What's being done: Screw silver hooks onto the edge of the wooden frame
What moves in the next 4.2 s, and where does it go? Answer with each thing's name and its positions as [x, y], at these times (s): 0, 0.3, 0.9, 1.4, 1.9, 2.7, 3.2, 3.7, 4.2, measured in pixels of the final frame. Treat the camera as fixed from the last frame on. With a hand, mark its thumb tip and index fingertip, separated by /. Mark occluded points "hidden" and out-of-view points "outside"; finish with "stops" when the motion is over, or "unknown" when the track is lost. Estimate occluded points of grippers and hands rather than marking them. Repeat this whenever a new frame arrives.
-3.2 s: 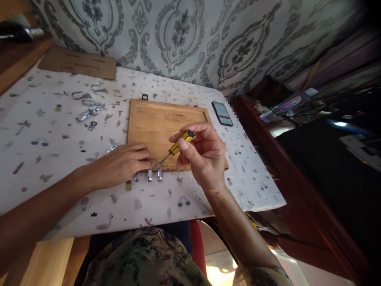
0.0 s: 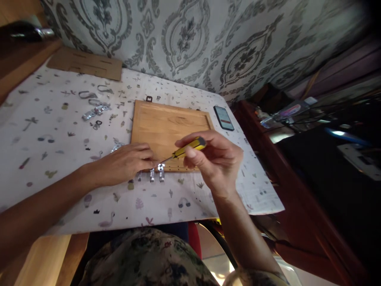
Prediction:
yellow and black screwdriver: [185, 150] [187, 151] [184, 151] [179, 164] [177, 163] [192, 161] [190, 157] stops
right hand: [182, 147]/[185, 144] [189, 145]/[189, 145] [182, 148]/[181, 148] [167, 164]/[165, 163] [165, 160]/[168, 165] [197, 147]/[188, 160] [186, 142]/[182, 161] [182, 141]/[179, 161] [183, 141]/[179, 160]

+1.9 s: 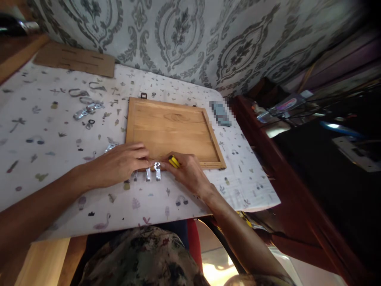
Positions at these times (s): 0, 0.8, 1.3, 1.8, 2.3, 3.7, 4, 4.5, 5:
yellow and black screwdriver: [174, 161] [188, 159] [186, 156] [184, 155] [184, 154] [187, 152] stops
left hand: [144, 163]/[152, 169] [147, 164]/[154, 169] [146, 164]/[153, 169] [146, 158]/[152, 164] [145, 159]/[157, 165] [103, 117]/[106, 120] [101, 116]/[106, 119] [117, 130]/[122, 131] [158, 162]/[162, 162]
right hand: [161, 159]/[164, 163] [192, 144]/[184, 158] [181, 140]/[178, 159] [177, 139]/[175, 159] [177, 139]/[175, 159] [177, 137]/[174, 157] [178, 136]/[175, 157] [181, 136]/[176, 158] [182, 137]/[177, 157]

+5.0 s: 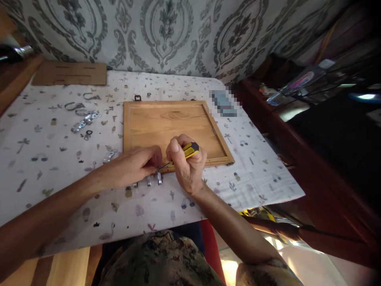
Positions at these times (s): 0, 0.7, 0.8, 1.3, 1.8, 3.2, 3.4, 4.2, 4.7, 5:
yellow and black screwdriver: [183, 154] [183, 155] [183, 155] [181, 155] [180, 155] [180, 155] [180, 155] [195, 160] [188, 159] [187, 158]
right hand: [171, 139]/[173, 160] [171, 140]/[174, 162] [171, 140]/[174, 162] [171, 140]/[172, 161] [169, 141]/[172, 161] [170, 139]/[174, 160] [170, 140]/[174, 160] [195, 141]/[191, 165] [186, 142]/[184, 164] [186, 141]/[184, 163]

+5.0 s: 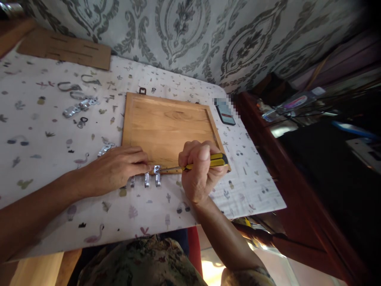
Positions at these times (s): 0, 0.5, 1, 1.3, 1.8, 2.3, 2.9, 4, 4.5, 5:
yellow and black screwdriver: [199, 164] [199, 164] [196, 163] [191, 159] [175, 153] [175, 154] [176, 160] [183, 160] [180, 163] [176, 162]
left hand: [145, 168]/[154, 173] [144, 167]/[154, 171] [145, 168]/[155, 171] [144, 167]/[153, 171] [145, 168]/[153, 173] [138, 163]/[151, 172] [140, 164]/[151, 174] [137, 162]/[150, 173] [138, 163]/[151, 174] [141, 164]/[153, 174]
right hand: [202, 146]/[192, 168] [204, 145]/[194, 169] [196, 145]/[188, 166] [174, 149]/[177, 164] [176, 157]/[167, 147] [179, 158]/[174, 136] [181, 161]/[180, 134] [194, 155]/[197, 142] [182, 163]/[188, 149] [179, 164]/[180, 148]

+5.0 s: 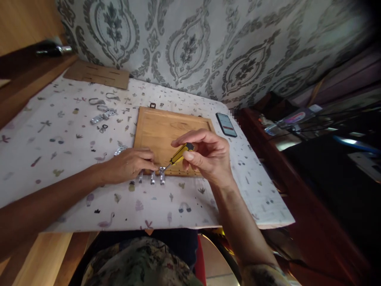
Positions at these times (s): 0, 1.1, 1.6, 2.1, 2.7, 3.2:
right hand: [181, 155]/[182, 145] [178, 155]/[185, 146] [180, 150]/[183, 143] [180, 152]/[182, 144] [182, 154]/[182, 144] [173, 160]/[178, 147]

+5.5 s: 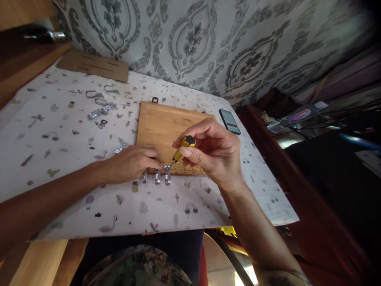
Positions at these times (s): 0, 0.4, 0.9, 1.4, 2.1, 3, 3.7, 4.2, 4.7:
yellow and black screwdriver: [181, 152] [187, 156] [198, 151] [196, 151] [187, 153] [183, 152] [185, 151] [188, 148] [192, 148]
right hand: [176, 152]/[180, 141] [183, 159]/[188, 149] [205, 141]/[214, 138] [201, 143]/[209, 141] [183, 148]/[195, 147] [182, 154]/[179, 142] [177, 156]/[187, 144] [183, 154]/[184, 140] [184, 154]/[179, 133]

